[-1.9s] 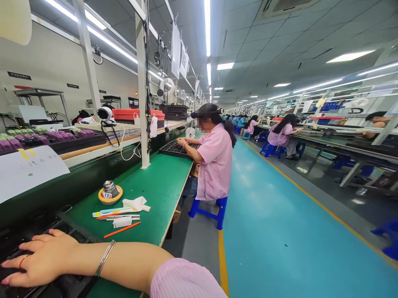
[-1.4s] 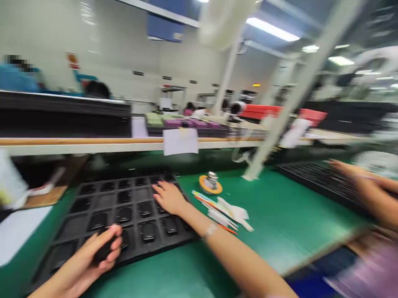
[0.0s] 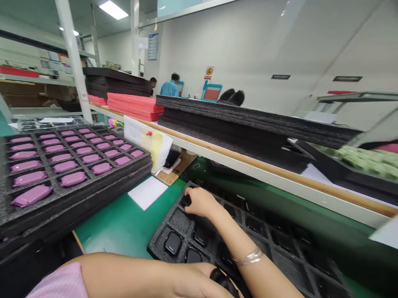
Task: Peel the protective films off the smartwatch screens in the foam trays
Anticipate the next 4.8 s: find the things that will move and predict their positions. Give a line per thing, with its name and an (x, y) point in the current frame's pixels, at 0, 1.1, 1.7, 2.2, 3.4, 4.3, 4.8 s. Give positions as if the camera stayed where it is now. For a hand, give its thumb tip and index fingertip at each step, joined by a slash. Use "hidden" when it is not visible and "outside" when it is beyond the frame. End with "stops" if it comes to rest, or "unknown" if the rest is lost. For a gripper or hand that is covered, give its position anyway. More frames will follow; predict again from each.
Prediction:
stack of black smartwatches: (224, 282) (254, 296) outside outside outside outside outside
left hand: outside (284, 291)/(266, 284) (268, 291)/outside outside outside outside outside
right hand: (180, 200)/(183, 196) outside/(241, 246) outside/(265, 259) outside/(266, 255) outside/(263, 260) outside/(269, 266) outside/(273, 262)

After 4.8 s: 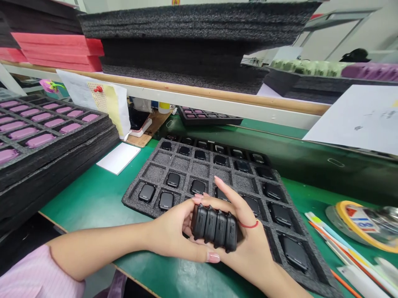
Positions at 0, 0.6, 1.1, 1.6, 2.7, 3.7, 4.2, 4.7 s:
stack of black smartwatches: (215, 227) (213, 226) (212, 224) (211, 226) (203, 225) (202, 228) (210, 221) (212, 221)
left hand: (222, 265)/(218, 221) (229, 263)/(219, 222) (229, 258)/(219, 218) (227, 261)/(219, 216) (222, 259)/(222, 217) (220, 251)/(226, 218) (216, 266)/(203, 174) (220, 235)/(217, 214)
right hand: (194, 237)/(219, 179) (193, 236)/(217, 179) (192, 234)/(216, 177) (196, 231)/(208, 212) (212, 252)/(230, 184) (211, 215)/(194, 184) (188, 225)/(217, 171) (195, 225)/(224, 173)

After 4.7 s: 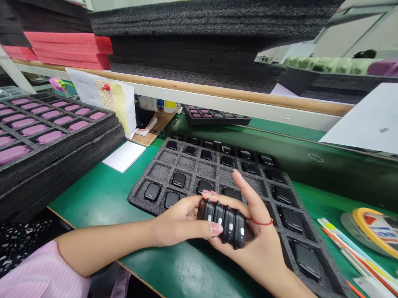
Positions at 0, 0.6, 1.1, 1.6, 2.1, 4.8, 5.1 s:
stack of black smartwatches: (222, 223) (221, 216) (219, 217) (218, 209) (213, 218) (208, 219) (210, 220)
left hand: (231, 238)/(226, 216) (228, 241)/(227, 209) (218, 230)/(221, 209) (227, 230)/(220, 203) (233, 235)/(222, 207) (235, 259)/(212, 208) (239, 260)/(217, 209)
right hand: (203, 226)/(235, 174) (203, 225)/(231, 169) (203, 222)/(230, 171) (200, 215)/(225, 167) (200, 217)/(227, 177) (279, 205)/(260, 198) (202, 251)/(211, 183)

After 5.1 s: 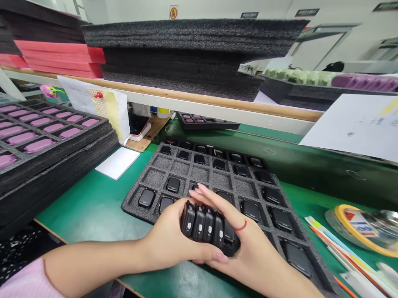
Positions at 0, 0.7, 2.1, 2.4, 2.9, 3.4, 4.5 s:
stack of black smartwatches: (203, 225) (210, 233) (203, 230) (204, 226) stops
left hand: (232, 264)/(210, 214) (231, 277)/(224, 224) (225, 245)/(212, 218) (224, 246)/(213, 214) (218, 244)/(210, 210) (216, 246)/(208, 209) (227, 255)/(207, 211)
right hand: (196, 258)/(202, 188) (194, 245)/(218, 183) (192, 233)/(214, 186) (190, 231)/(216, 183) (190, 227)/(215, 180) (189, 227)/(213, 179) (188, 228)/(210, 180)

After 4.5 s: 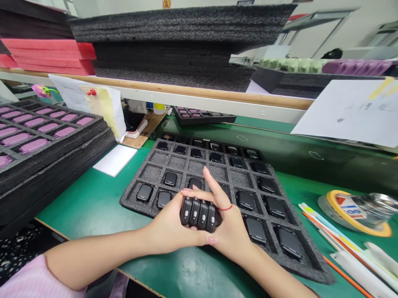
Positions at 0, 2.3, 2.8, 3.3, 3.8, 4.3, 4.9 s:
stack of black smartwatches: (199, 214) (200, 222) (195, 214) (199, 232) (201, 235) (208, 224) (199, 228)
left hand: (220, 241)/(203, 201) (215, 250)/(212, 200) (219, 247)/(206, 199) (213, 253)/(217, 213) (215, 249)/(222, 214) (225, 272)/(211, 189) (225, 259)/(219, 227)

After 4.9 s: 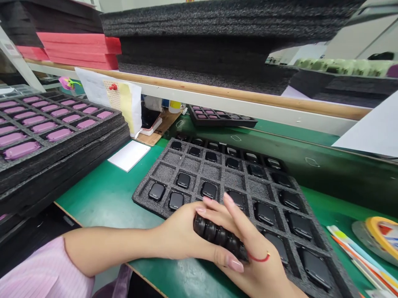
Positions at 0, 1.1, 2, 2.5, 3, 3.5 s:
stack of black smartwatches: (219, 237) (204, 222) (201, 222) (199, 219) (196, 219) (200, 215)
black smartwatch: hidden (227, 229) (224, 230) (224, 227) (221, 228) (272, 180)
clear protective film: hidden (238, 220) (270, 202) hidden hidden hidden
left hand: (249, 277)/(240, 240) (217, 217)/(236, 224) (210, 213)/(238, 215) (217, 218)/(232, 217) (206, 197)/(226, 223) (215, 200)/(221, 213)
right hand: (205, 248)/(229, 196) (261, 218)/(259, 229) (279, 228)/(279, 217) (219, 250)/(223, 211) (215, 239)/(223, 204) (268, 183)/(266, 172)

